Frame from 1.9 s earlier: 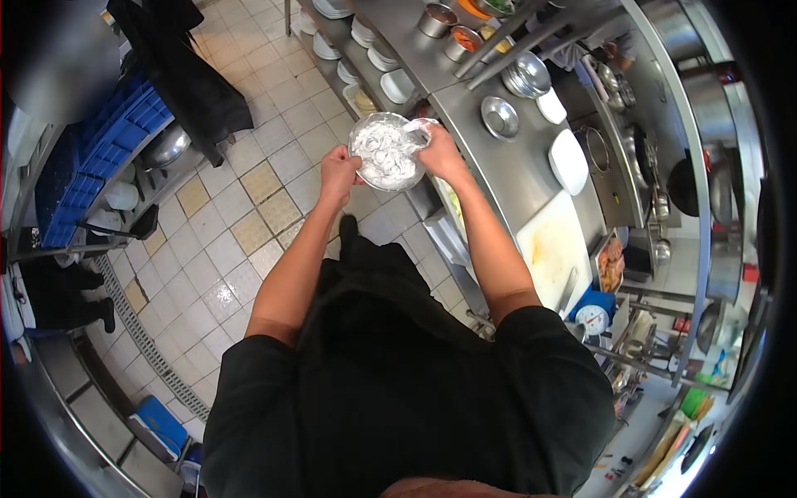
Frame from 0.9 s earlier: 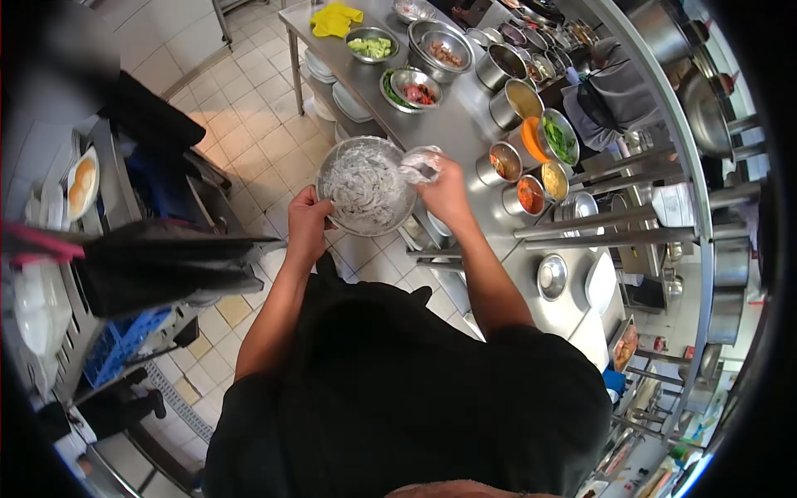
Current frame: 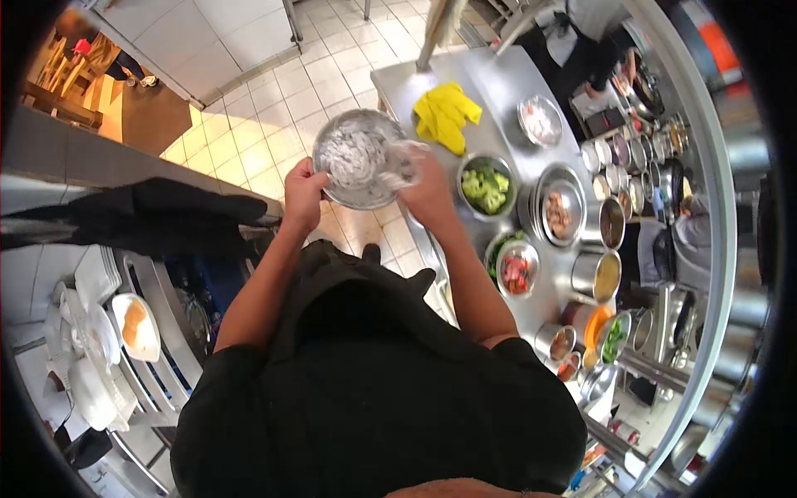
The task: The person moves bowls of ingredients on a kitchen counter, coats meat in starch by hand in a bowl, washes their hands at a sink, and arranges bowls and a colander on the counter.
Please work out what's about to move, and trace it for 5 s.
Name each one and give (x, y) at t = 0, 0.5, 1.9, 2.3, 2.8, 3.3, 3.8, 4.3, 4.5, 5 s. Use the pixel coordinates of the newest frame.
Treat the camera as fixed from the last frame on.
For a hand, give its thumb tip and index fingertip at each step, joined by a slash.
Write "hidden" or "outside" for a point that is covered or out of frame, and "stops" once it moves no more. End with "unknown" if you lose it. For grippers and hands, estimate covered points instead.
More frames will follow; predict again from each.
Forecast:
steel mixing bowl for coating meat: (360, 158) (300, 6) outside outside outside outside stops
starch-coated meat strips: (356, 154) outside outside outside outside outside outside hidden hidden hidden
left hand: (327, 178)/(320, 179) (287, 31)/(278, 31) outside outside outside outside outside (472, 82)/(474, 90) (520, 109)/(514, 115) (512, 108)/(512, 112)
right hand: (393, 178)/(400, 153) (326, 18)/(336, 5) outside outside outside outside (324, 61)/(333, 65) (314, 181)/(319, 189) (368, 216)/(373, 221) (487, 287)/(489, 294)

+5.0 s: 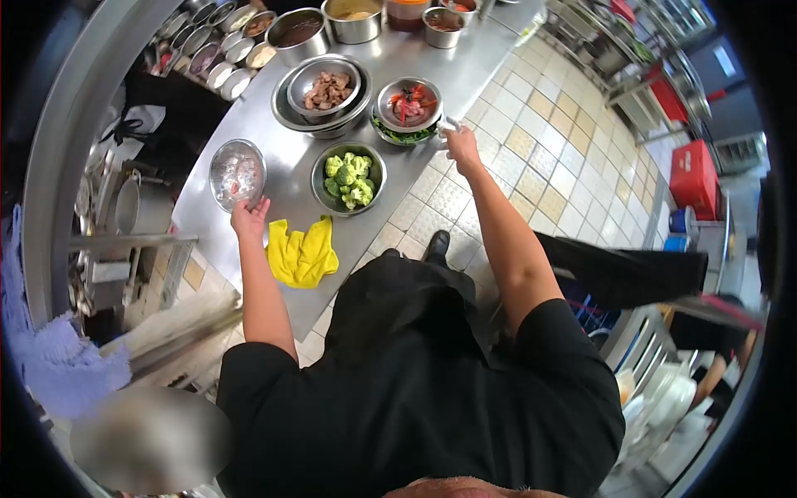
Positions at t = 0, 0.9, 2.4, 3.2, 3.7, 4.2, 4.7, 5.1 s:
steel bowl with starch residue: (237, 174) (311, 242) (253, 265) (273, 281) (472, 85) (582, 60) (598, 40) (625, 65)
steel bowl of meat and red peppers: (408, 105) (357, 156) (229, 162) hidden hidden hidden hidden hidden
steel bowl of green beans: (405, 131) (405, 131) (336, 178) (288, 167) stops
left hand: (247, 200)/(249, 195) (325, 263)/(321, 256) (262, 279)/(257, 273) (280, 294)/(270, 289) (463, 101)/(458, 98) (574, 45)/(568, 51) (582, 19)/(583, 29) (575, 12)/(571, 13)
right hand: (444, 131)/(446, 125) (398, 157)/(397, 153) (320, 147)/(331, 146) (351, 169)/(349, 172) (526, 73)/(521, 76) (599, 73)/(598, 77) (613, 49)/(611, 50) (632, 75)/(629, 72)

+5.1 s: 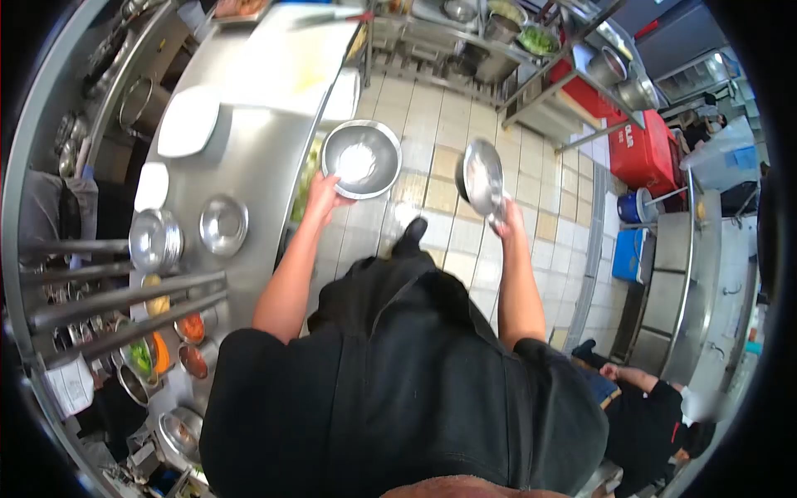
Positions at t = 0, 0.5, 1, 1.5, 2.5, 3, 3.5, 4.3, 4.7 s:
steel bowl with starch residue: (483, 179) (537, 153) (501, 38) (523, 0) (589, 59) stops
empty steel mixing bowl: (361, 159) (172, 211) (152, 239) stops
left hand: (338, 176)/(339, 170) (197, 225)/(197, 221) (356, 70)/(351, 66) outside (584, 62)/(581, 64) (564, 89)/(561, 97) (655, 164)/(652, 164) (674, 195)/(671, 196) (700, 222)/(697, 223)
right hand: (498, 195)/(492, 192) (541, 162)/(534, 160) (522, 51)/(518, 49) (547, 29)/(546, 26) (626, 233)/(625, 228) (639, 262)/(639, 259) (663, 253)/(663, 249) (688, 252)/(687, 249) (675, 229)/(672, 225)

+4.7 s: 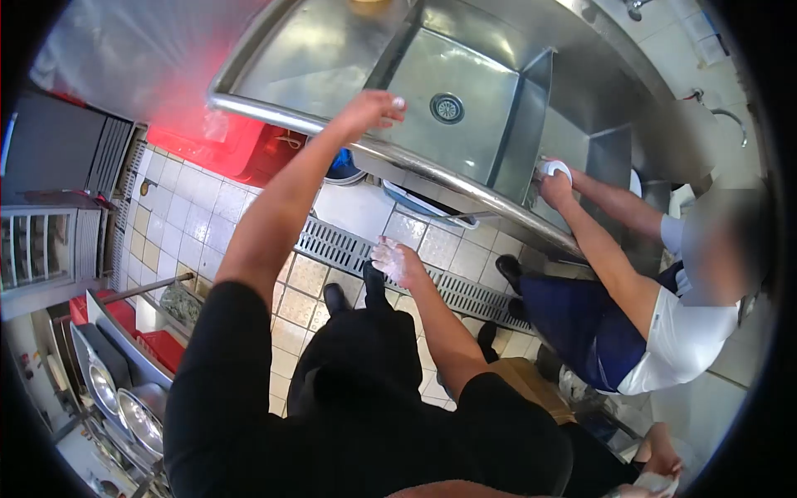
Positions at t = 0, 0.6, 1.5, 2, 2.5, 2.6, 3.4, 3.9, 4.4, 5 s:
left hand: (397, 107)/(399, 113) (373, 124)/(364, 139) (379, 115)/(374, 125) (246, 357)/(247, 356) (337, 473)/(341, 471) (335, 483)/(336, 480) outside outside outside outside
right hand: (394, 243)/(381, 240) (359, 172)/(345, 174) (345, 158)/(341, 170) (249, 191)/(254, 203) (207, 329)/(211, 325) (215, 375)/(219, 373) outside (242, 485)/(244, 482) outside unknown

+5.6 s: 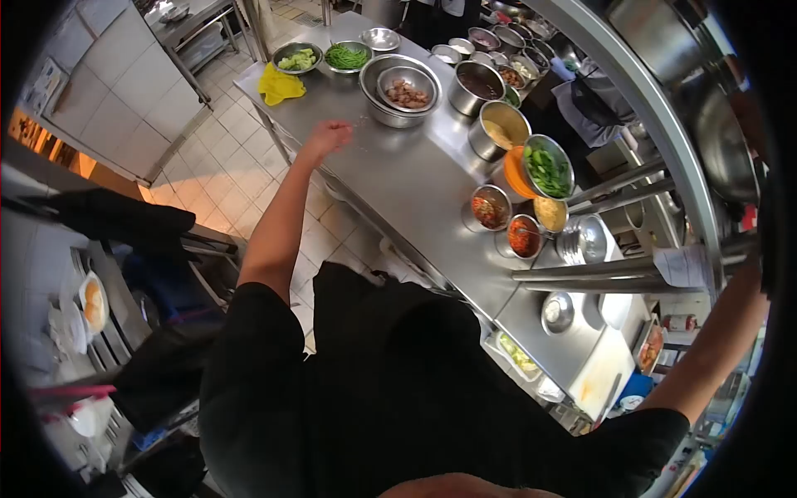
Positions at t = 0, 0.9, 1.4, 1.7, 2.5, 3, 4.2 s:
yellow cloth: (280, 85) (308, 101) (377, 144) (388, 168) stops
steel bowl of browned meat: (406, 91) (406, 91) (406, 91) (406, 91) (388, 85) (324, 114) (333, 106)
steel colander: (400, 88) (400, 88) (400, 88) (400, 88) (400, 88) (402, 86) (442, 126)
left hand: (350, 129)/(350, 127) (322, 113)/(314, 101) (381, 157)/(379, 135) (391, 132)/(392, 130) (363, 78)/(357, 80) (300, 115)/(294, 116) (309, 82)/(307, 87)

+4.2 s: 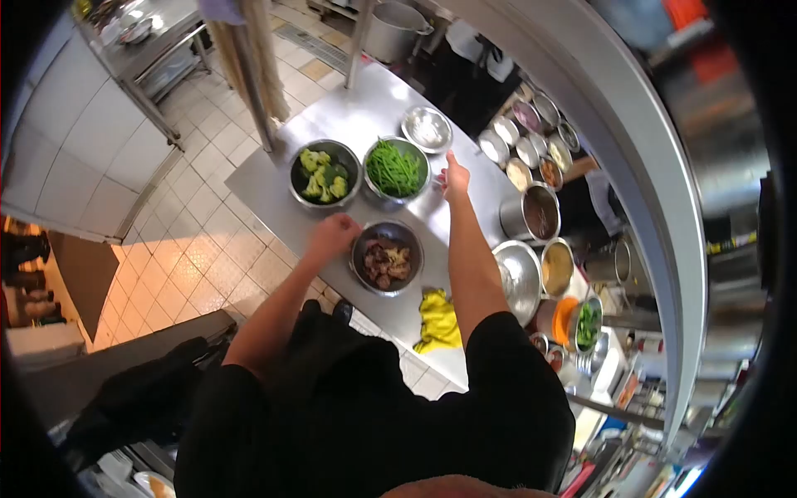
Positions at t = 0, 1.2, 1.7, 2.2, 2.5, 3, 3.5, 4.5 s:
small empty steel bowl: (427, 129) (555, 424) hidden hidden hidden hidden hidden hidden
white square plate: hidden hidden hidden hidden hidden hidden (399, 369) (484, 240)
left hand: (356, 226)/(349, 227) (309, 308)/(309, 310) (409, 333)/(406, 326) (427, 322)/(416, 313) (417, 317)/(407, 307) (414, 321)/(406, 310) (375, 370)/(369, 362) (453, 246)/(446, 230)
right hand: (448, 151)/(444, 164) (548, 440)/(543, 438) (578, 414)/(574, 416) (573, 421)/(570, 423) (541, 442)/(539, 445) (515, 419)/(510, 416) (508, 406)/(503, 398) (500, 396)/(493, 388)

